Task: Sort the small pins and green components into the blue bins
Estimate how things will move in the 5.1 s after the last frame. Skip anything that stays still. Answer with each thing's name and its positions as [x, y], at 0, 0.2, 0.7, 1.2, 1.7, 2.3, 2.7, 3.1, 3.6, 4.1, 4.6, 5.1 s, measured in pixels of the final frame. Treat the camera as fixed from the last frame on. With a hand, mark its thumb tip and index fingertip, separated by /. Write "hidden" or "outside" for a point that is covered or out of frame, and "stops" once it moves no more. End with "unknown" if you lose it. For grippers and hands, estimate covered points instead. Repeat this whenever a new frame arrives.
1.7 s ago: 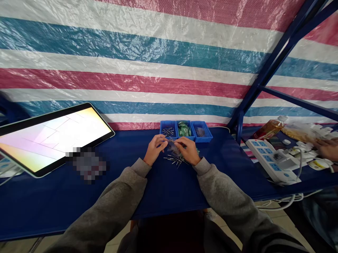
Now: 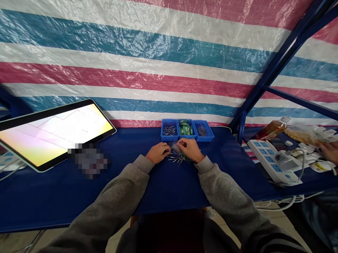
small metal pin: hidden [168, 152] [171, 145] [172, 142] [173, 141] [173, 141] [175, 140] [170, 146] [173, 141] [172, 142] [171, 142] [169, 141]
left hand: [169, 153]/[169, 154] [169, 151]/[168, 153] [168, 143]/[168, 145] [170, 141]/[169, 144] [170, 141]/[170, 141] [170, 140]/[169, 141] [172, 143]/[173, 141] [171, 142]/[171, 137] [170, 141]/[169, 146] [170, 141]/[170, 146] [169, 139]/[168, 142] [169, 141]/[169, 146]
right hand: [178, 144]/[177, 147] [177, 144]/[176, 147] [175, 145]/[174, 146] [176, 142]/[175, 144] [177, 141]/[175, 145] [177, 141]/[175, 146] [179, 139]/[176, 143] [172, 148]/[172, 148] [176, 142]/[176, 144] [176, 142]/[175, 145] [176, 141]/[175, 147] [178, 139]/[176, 145]

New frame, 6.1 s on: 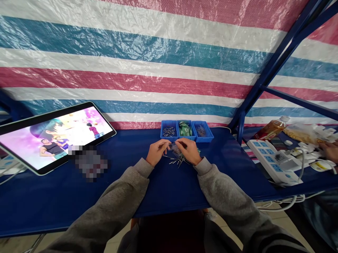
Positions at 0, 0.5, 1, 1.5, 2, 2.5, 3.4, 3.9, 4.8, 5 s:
small metal pin: [173, 143] [171, 145] [173, 143] [171, 143] [172, 143] [173, 141] [173, 144] [162, 131] hidden hidden
left hand: [170, 143]/[171, 144] [170, 142]/[170, 143] [171, 144]/[170, 145] [169, 142]/[169, 147] [168, 141]/[167, 142] [170, 143]/[171, 143] [171, 144]/[169, 146] [162, 127]/[162, 135] [170, 145]/[169, 146] [166, 157]/[167, 155]

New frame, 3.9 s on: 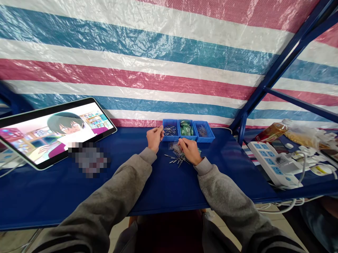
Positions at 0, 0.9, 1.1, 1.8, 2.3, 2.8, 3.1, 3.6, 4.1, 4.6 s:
small metal pin: hidden hidden [168, 156] [174, 143] [175, 141] [173, 142] [175, 141] [172, 141] [172, 145] [175, 141]
left hand: [164, 126]/[163, 134] [171, 144]/[170, 145] [167, 156]/[167, 154] [172, 143]/[172, 144] [172, 142]/[172, 142] [171, 141]/[170, 147] [173, 142]/[172, 142] stops
right hand: [179, 139]/[179, 148] [179, 139]/[179, 148] [179, 140]/[179, 148] [176, 143]/[175, 145] [178, 140]/[179, 148] [176, 143]/[176, 145] [177, 141]/[177, 146] [179, 140]/[178, 145] [174, 146]/[173, 147] [177, 141]/[177, 146]

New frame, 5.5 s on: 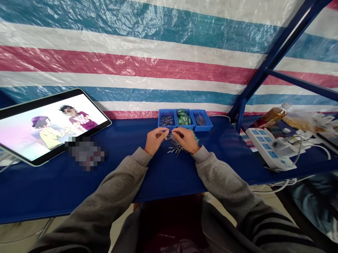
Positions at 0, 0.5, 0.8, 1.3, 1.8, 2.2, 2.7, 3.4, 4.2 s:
small metal pin: [170, 132] [171, 133] [170, 131] [170, 131] [170, 131] [170, 131] [166, 123] hidden hidden
left hand: [170, 131]/[169, 132] [170, 132]/[169, 131] [167, 130]/[167, 130] [170, 133]/[170, 130] [167, 130]/[167, 128] [168, 132]/[168, 132] [165, 127]/[166, 124] [169, 140]/[169, 139] [169, 140]/[170, 140]
right hand: [172, 133]/[171, 134] [173, 132]/[172, 136] [173, 131]/[172, 136] [173, 133]/[171, 133] [175, 130]/[174, 136] [173, 131]/[174, 137] [175, 129]/[175, 136] [180, 136]/[179, 135] [180, 138]/[177, 136]

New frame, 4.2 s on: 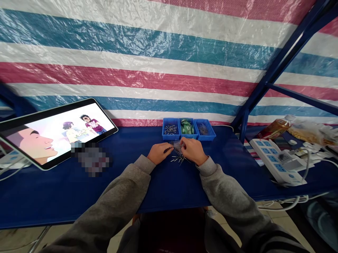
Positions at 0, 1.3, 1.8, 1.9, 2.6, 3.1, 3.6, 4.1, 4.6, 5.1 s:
small green component packet: hidden [175, 142] [172, 140] [172, 141] [173, 142] [174, 142] [172, 141] [173, 143] [196, 116] [192, 120]
left hand: [173, 148]/[174, 149] [173, 141]/[174, 144] [173, 142]/[171, 139] [172, 141]/[171, 138] [172, 140]/[171, 139] [173, 141]/[171, 143] [167, 136]/[171, 141] [172, 142]/[170, 140] [166, 139]/[167, 138] [168, 140]/[168, 140]
right hand: [184, 146]/[181, 145] [180, 140]/[177, 141] [182, 142]/[174, 139] [180, 143]/[173, 140] [178, 144]/[173, 143] [179, 140]/[177, 142] [179, 141]/[177, 142] [176, 143]/[178, 145] [197, 118]/[196, 120] [193, 121]/[192, 117]

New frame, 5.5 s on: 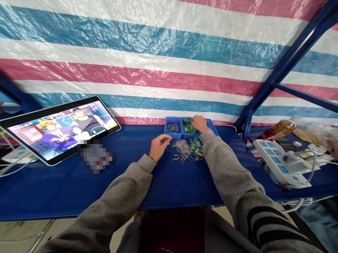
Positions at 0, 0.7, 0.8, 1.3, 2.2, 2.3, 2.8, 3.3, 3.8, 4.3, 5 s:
small clear plastic bag: hidden [182, 143] [182, 144] [179, 141] [177, 142] [177, 141] [177, 140] [175, 139] [178, 142] [177, 143] [176, 139]
left hand: [172, 139]/[171, 140] [173, 141]/[173, 142] stops
right hand: [194, 121]/[193, 121] [183, 146]/[187, 143] [184, 143]/[187, 143] [180, 140]/[179, 140] [178, 141]/[176, 140] [181, 140]/[177, 136] [180, 139]/[179, 141] [179, 142]/[175, 137] [179, 140]/[179, 142] [180, 141]/[176, 139] [180, 141]/[175, 137]

